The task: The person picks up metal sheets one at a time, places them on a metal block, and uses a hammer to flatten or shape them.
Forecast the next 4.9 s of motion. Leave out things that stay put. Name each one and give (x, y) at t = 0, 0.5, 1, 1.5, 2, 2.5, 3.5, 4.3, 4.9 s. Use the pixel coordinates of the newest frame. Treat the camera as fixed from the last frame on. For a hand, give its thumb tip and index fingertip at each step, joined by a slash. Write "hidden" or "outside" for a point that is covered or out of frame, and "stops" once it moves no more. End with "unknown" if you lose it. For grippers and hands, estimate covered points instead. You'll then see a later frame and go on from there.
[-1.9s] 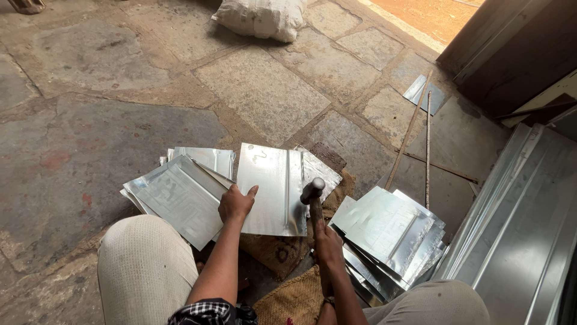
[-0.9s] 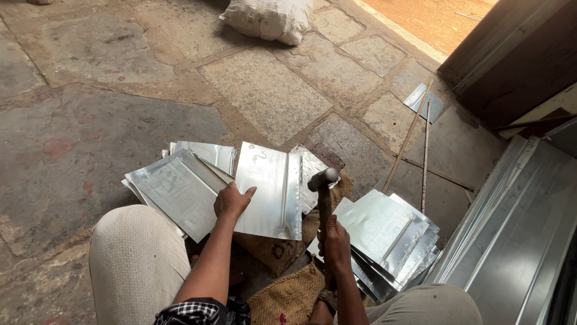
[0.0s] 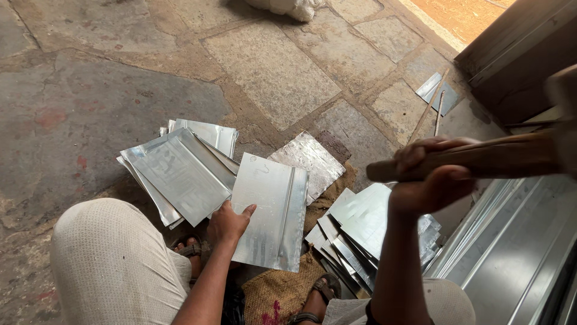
hammer with wooden handle: (505, 155) (372, 160) (319, 190) (391, 154) (359, 166) (372, 159) (425, 174) (370, 187) (466, 177)
ridged metal sheet with marking: (268, 212) (267, 212) (265, 211) (269, 210) (270, 211) (271, 210) (270, 207) (270, 203) (269, 200)
left hand: (256, 207)/(232, 209) (255, 206)/(231, 207) (254, 206)/(228, 206) (257, 204)/(231, 204) (256, 205)/(231, 206) (258, 204)/(233, 204) (258, 200)/(232, 201) (257, 196)/(233, 197) (258, 193)/(234, 196)
right hand: (447, 172)/(428, 152) (375, 174)/(357, 180) (326, 194)/(322, 197) (372, 173)/(363, 171) (353, 183)/(342, 189) (372, 180)/(355, 185) (383, 183)/(373, 181) (348, 201)/(342, 198) (403, 198)/(390, 187)

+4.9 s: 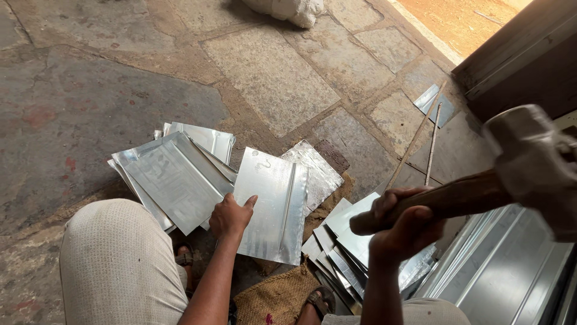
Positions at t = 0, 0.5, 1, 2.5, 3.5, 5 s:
hammer with wooden handle: (473, 193) (367, 184) (323, 211) (365, 180) (337, 195) (336, 191)
right hand: (410, 212)/(395, 199) (366, 209)/(350, 212) (326, 219)/(317, 231) (355, 205)/(342, 208) (332, 216)/(322, 225) (331, 206)/(325, 215)

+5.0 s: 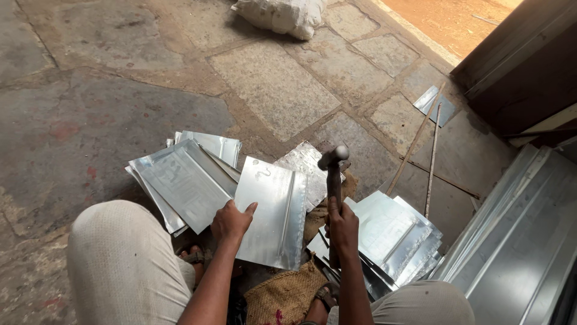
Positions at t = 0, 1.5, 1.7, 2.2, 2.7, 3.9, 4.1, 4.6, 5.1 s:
hammer with wooden handle: (334, 187) (323, 192) (328, 186) (354, 182) (331, 202) (375, 215) (375, 208) (359, 213) (334, 187)
ridged metal sheet with marking: (269, 212) (267, 214) (269, 211) (278, 188) (279, 184) (290, 186) (284, 187) (281, 184) (268, 174)
left hand: (256, 207)/(233, 209) (256, 206)/(232, 208) (258, 204)/(234, 204) (266, 180)/(245, 186) (268, 178)/(248, 185) (256, 181)/(263, 181) (239, 182)/(243, 171) (265, 193)/(244, 191) (262, 182)/(231, 175)
right hand: (330, 201)/(325, 211) (323, 206)/(317, 213) (325, 203)/(321, 211) (341, 204)/(340, 204) (326, 219)/(323, 229) (370, 219)/(361, 227) (364, 218)/(358, 223) (345, 222)/(370, 205) (324, 210)/(344, 185)

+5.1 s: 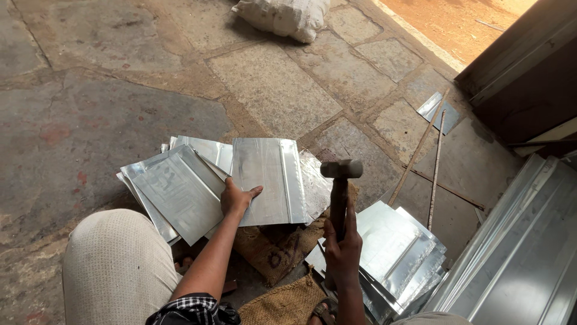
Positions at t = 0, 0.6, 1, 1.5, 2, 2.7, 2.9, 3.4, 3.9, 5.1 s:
hammer with wooden handle: (338, 200) (330, 203) (328, 207) (332, 204) (314, 220) (331, 204) (318, 211) (314, 219) (338, 200) (327, 214)
ridged metal sheet with marking: (269, 181) (268, 180) (265, 176) (265, 175) (263, 173) (265, 177) (266, 178) (265, 182) (272, 195) (271, 194)
left hand: (262, 190)/(230, 181) (263, 187)/(231, 180) (260, 183)/(229, 179) (260, 183)/(229, 179) (258, 180)/(228, 178) (260, 185)/(231, 180) (261, 186)/(232, 181) (262, 189)/(231, 182) (265, 203)/(235, 194) (264, 200)/(234, 194)
right hand: (326, 223)/(349, 198) (320, 229)/(337, 202) (319, 231)/(334, 206) (320, 229)/(336, 204) (310, 239)/(321, 213) (324, 232)/(337, 208) (310, 232)/(319, 206) (310, 241)/(319, 217) (324, 222)/(344, 197) (319, 235)/(332, 214)

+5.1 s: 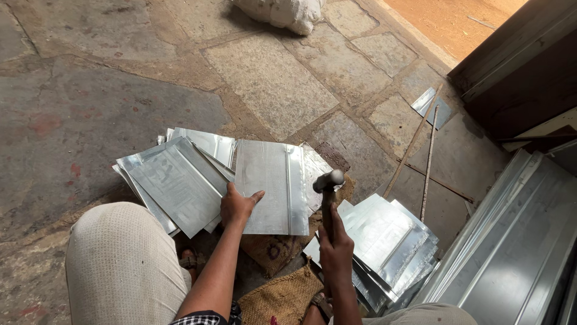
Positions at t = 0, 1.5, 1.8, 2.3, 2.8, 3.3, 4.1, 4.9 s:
hammer with wooden handle: (328, 208) (321, 226) (348, 201) (324, 205) (322, 201) (328, 202) (320, 202) (337, 192)
ridged metal sheet with marking: (270, 188) (261, 177) (269, 210) (273, 231) (272, 230) (272, 230) (271, 221) (272, 218)
left hand: (264, 194)/(234, 188) (257, 184)/(228, 184) (262, 215)/(232, 205) (264, 236)/(238, 229) (262, 234)/(235, 224) (261, 233)/(233, 223) (263, 225)/(236, 225) (261, 222)/(234, 221)
right hand: (320, 229)/(332, 208) (316, 244)/(327, 224) (340, 225)/(354, 202) (319, 218)/(329, 197) (317, 217)/(327, 196) (321, 218)/(331, 201) (316, 214)/(330, 190) (325, 212)/(344, 189)

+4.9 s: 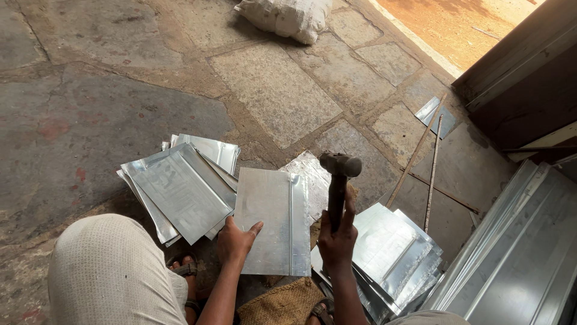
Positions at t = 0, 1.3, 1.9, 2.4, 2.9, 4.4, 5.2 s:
hammer with wooden handle: (336, 196) (334, 203) (325, 199) (319, 203) (318, 214) (331, 208) (316, 214)
ridged metal sheet with marking: (272, 221) (271, 212) (272, 208) (270, 205) stops
left hand: (262, 225)/(234, 224) (262, 215)/(232, 211) (263, 211)/(235, 209) (262, 208)/(233, 206) (261, 208)/(231, 206) (263, 207)/(235, 204) (263, 203)/(235, 200)
right hand: (324, 216)/(344, 194) (326, 221)/(337, 203) (316, 220)/(329, 200) (312, 224)/(325, 202) (312, 228)/(325, 209) (326, 225)/(338, 207) (311, 232)/(322, 212)

